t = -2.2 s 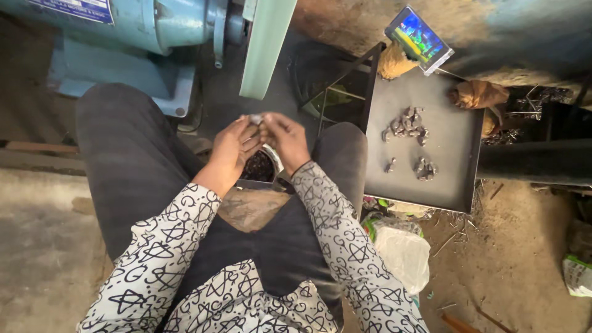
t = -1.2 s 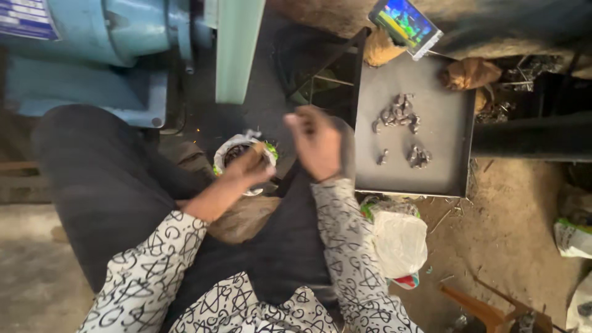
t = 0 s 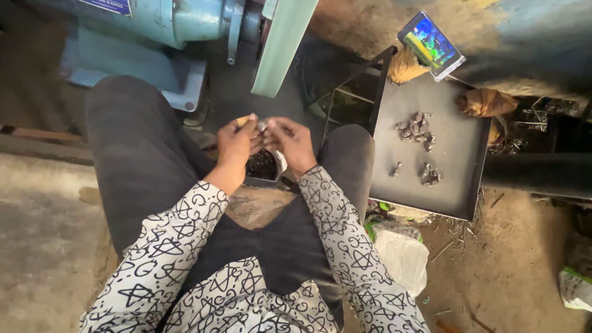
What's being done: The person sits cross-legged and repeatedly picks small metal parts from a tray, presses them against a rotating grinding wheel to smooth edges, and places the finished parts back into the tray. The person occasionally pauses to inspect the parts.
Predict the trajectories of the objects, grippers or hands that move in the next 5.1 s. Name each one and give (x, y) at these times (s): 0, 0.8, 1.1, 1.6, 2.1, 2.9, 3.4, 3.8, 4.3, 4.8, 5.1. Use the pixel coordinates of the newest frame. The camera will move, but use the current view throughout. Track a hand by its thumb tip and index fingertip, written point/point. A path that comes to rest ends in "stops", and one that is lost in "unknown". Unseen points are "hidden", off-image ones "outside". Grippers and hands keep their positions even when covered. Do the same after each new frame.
small metal part: (262, 125) (273, 107) (291, 121) (325, 165) hidden hidden hidden hidden hidden hidden hidden
small metal part: (395, 169) (395, 169) (395, 169) (395, 169) (395, 169) (266, 126) (261, 124) (271, 108) (273, 106) hidden hidden
small metal part: hidden hidden hidden hidden hidden (402, 127) (402, 127) (402, 127) (402, 127) (339, 119) (297, 113)
left hand: (255, 120)/(257, 119) (284, 131)/(283, 106) (295, 149)/(298, 119) (319, 240)/(319, 151) (259, 195)/(260, 155) (260, 125)/(264, 114) (252, 119)/(253, 115) (267, 121)/(275, 111) (277, 132)/(280, 105) (282, 189)/(278, 156) (279, 135)/(282, 123)
right hand: (272, 124)/(266, 123) (285, 103)/(277, 105) (303, 122)/(297, 120) (331, 169)/(338, 154) (385, 167)/(411, 164) (267, 122)/(270, 125) (270, 124)/(265, 121) (283, 107)/(275, 107) (283, 107)/(275, 107) (395, 129)/(393, 122) (305, 115)/(307, 116)

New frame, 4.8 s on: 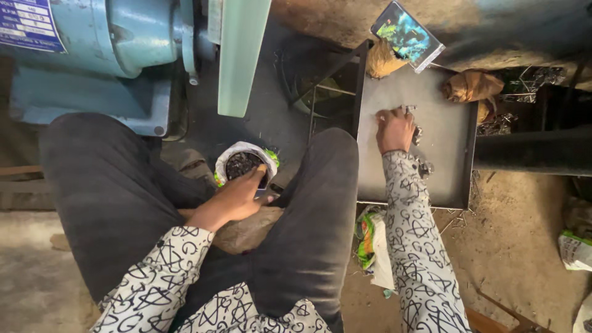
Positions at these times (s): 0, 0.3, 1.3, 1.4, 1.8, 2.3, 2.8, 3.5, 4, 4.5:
small metal part: (319, 122) (274, 122) (245, 119) (245, 118) hidden hidden hidden hidden hidden hidden
small metal part: hidden hidden hidden hidden hidden hidden (240, 143) (236, 138) (242, 125) (249, 115)
left hand: (270, 198)/(263, 165) (259, 146)/(261, 131) (252, 134)/(253, 114) (258, 142)/(258, 114) (264, 162)/(266, 146) (260, 201)/(255, 169) (236, 138)/(240, 129) (232, 126)/(234, 130) (234, 131)/(242, 124) (251, 132)/(256, 116)
right hand: (381, 121)/(378, 114) (284, 121)/(287, 121) (259, 111)/(250, 113) (259, 112)/(250, 112) (286, 128)/(291, 117) (395, 97)/(402, 92) (238, 145)/(241, 129) (243, 145)/(240, 136) (254, 122)/(249, 120) (262, 109)/(254, 112)

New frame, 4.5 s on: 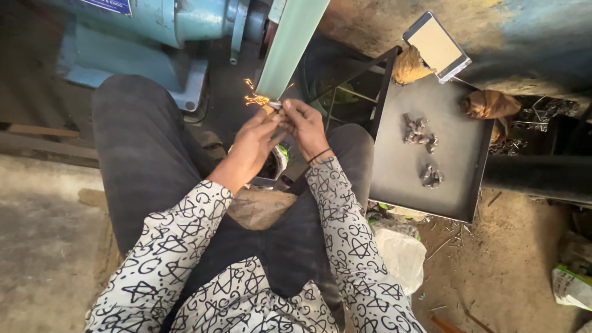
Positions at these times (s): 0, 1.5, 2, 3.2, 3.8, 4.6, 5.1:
small metal part: hidden hidden (262, 115) (261, 125) (272, 113) (270, 109) (274, 105)
left hand: (276, 120)/(281, 106) (302, 173)/(306, 158) (258, 118)/(261, 109) (253, 117)/(252, 116) (264, 119)/(271, 113) (263, 117)/(270, 114) (282, 129)/(281, 103)
right hand: (287, 101)/(278, 103) (380, 132)/(388, 125) (262, 110)/(262, 118) (267, 126)/(262, 120) (286, 110)/(275, 110) (283, 110)/(273, 108) (284, 103)/(273, 102)

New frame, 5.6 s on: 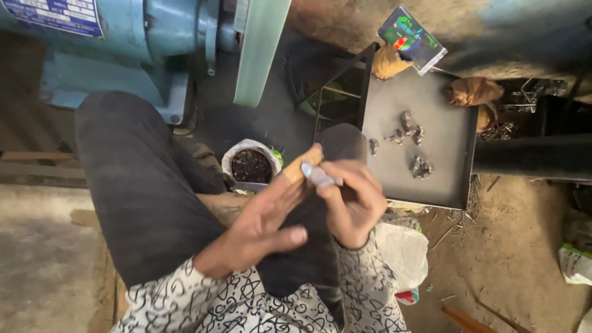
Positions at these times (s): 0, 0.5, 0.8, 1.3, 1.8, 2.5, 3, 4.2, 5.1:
small metal part: (374, 145) (374, 145) (374, 145) (374, 145) (374, 145) (374, 145) (374, 145) hidden (252, 120)
small metal part: (405, 119) (405, 119) (405, 119) (405, 119) (344, 125) (240, 134) (256, 119) hidden hidden
left hand: (304, 237)/(309, 156) (255, 211)/(261, 173) (292, 244)/(307, 198) (264, 209)/(265, 177) (254, 193)/(252, 166) (229, 121)/(240, 121) (249, 124)/(258, 120) (263, 199)/(261, 169) (243, 125)/(253, 118)
right hand: (320, 181)/(327, 166) (301, 167)/(309, 144) (336, 157)/(330, 142) (417, 119)/(436, 125) (387, 109)/(392, 94) (241, 135)/(241, 125) (267, 116)/(258, 116) (372, 137)/(378, 130) (263, 119)/(257, 117)

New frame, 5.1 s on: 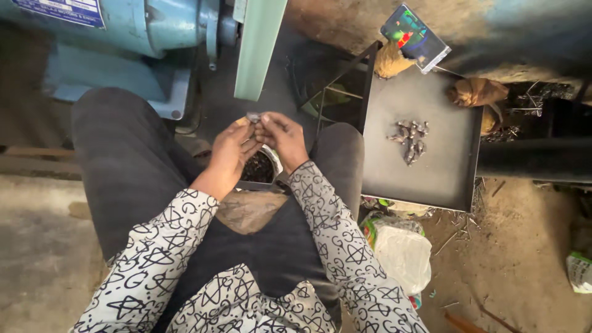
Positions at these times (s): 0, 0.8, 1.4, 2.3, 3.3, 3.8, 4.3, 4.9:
small metal part: (396, 139) hidden hidden (252, 122) hidden hidden hidden hidden
small metal part: hidden hidden hidden hidden hidden hidden (246, 129) (256, 116)
left hand: (244, 122)/(255, 116) (257, 133)/(263, 114) (274, 176)/(274, 154) (241, 118)/(250, 120) (268, 165)/(258, 137) (263, 190)/(258, 161) (240, 121)/(249, 116) (252, 125)/(259, 116)
right hand: (265, 117)/(259, 115) (272, 114)/(263, 114) (372, 129)/(378, 118) (265, 119)/(258, 118) (310, 126)/(316, 121) (382, 125)/(384, 120) (250, 125)/(253, 129) (270, 115)/(261, 116)

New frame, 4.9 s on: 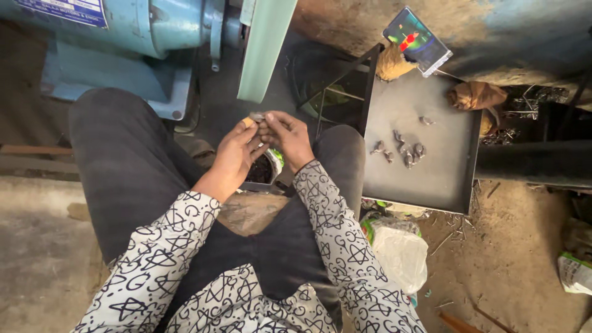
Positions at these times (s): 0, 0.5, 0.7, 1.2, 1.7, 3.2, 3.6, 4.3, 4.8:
small metal part: (377, 147) (377, 147) (377, 147) (315, 141) (244, 134) hidden hidden hidden hidden
small metal part: (388, 155) (388, 155) (388, 155) (388, 155) (388, 155) hidden (350, 113) (258, 122) (258, 107)
left hand: (253, 126)/(259, 117) (271, 134)/(272, 107) (262, 139)/(264, 116) (276, 190)/(274, 165) (234, 127)/(245, 125) (267, 194)/(266, 168) (281, 163)/(283, 146) (248, 123)/(258, 122) (269, 130)/(272, 111)
right hand: (271, 116)/(262, 116) (275, 107)/(265, 109) (275, 113)/(266, 113) (373, 131)/(379, 123) (247, 131)/(248, 130) (373, 126)/(386, 117) (344, 121)/(346, 116) (268, 119)/(261, 119) (274, 104)/(266, 105)

